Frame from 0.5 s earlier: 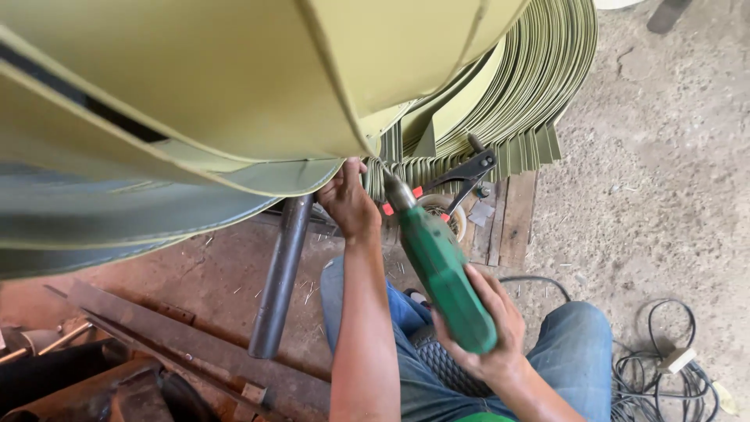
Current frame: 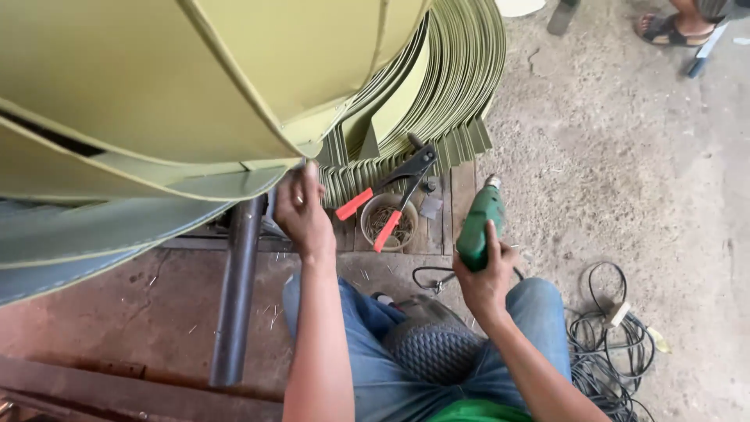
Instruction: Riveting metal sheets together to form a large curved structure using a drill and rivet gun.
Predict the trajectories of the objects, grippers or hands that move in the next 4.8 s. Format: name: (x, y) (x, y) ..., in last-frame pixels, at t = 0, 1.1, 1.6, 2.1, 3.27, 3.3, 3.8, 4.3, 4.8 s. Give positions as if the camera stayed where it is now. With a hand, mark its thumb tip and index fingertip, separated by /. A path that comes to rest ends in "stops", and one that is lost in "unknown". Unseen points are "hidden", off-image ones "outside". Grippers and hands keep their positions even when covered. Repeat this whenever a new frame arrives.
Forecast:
green electric drill: (480, 225) (452, 224) stops
black rivet gun with red handles: (398, 184) (414, 193) (450, 207) (397, 208) (351, 192) (351, 193) (344, 196) (367, 185) (357, 176)
left hand: (315, 175)/(311, 173) (376, 211)/(365, 207) (394, 233)/(379, 222) (333, 178)/(331, 163) (325, 174)/(326, 159) (328, 175)/(327, 159) (387, 201)/(334, 167) (369, 180)/(313, 158) (377, 177)/(316, 150)
right hand: (457, 258)/(494, 224) (435, 268)/(463, 230) (451, 209)/(443, 202) (382, 211)/(388, 210) (354, 209)/(373, 199) (355, 209)/(373, 199) (370, 223)/(371, 192) (379, 230)/(385, 187) (377, 216)/(366, 181)

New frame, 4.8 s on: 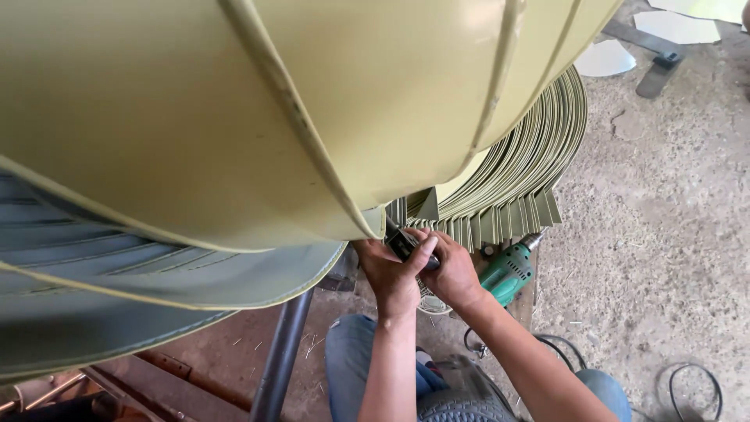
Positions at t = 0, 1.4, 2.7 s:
black rivet gun with red handles: (410, 250) (412, 274) (403, 266)
left hand: (428, 241)/(365, 203) (402, 228)/(362, 209) (400, 231)/(389, 217)
right hand: (418, 267)/(410, 230) (423, 295)/(427, 249) (408, 281)/(414, 254)

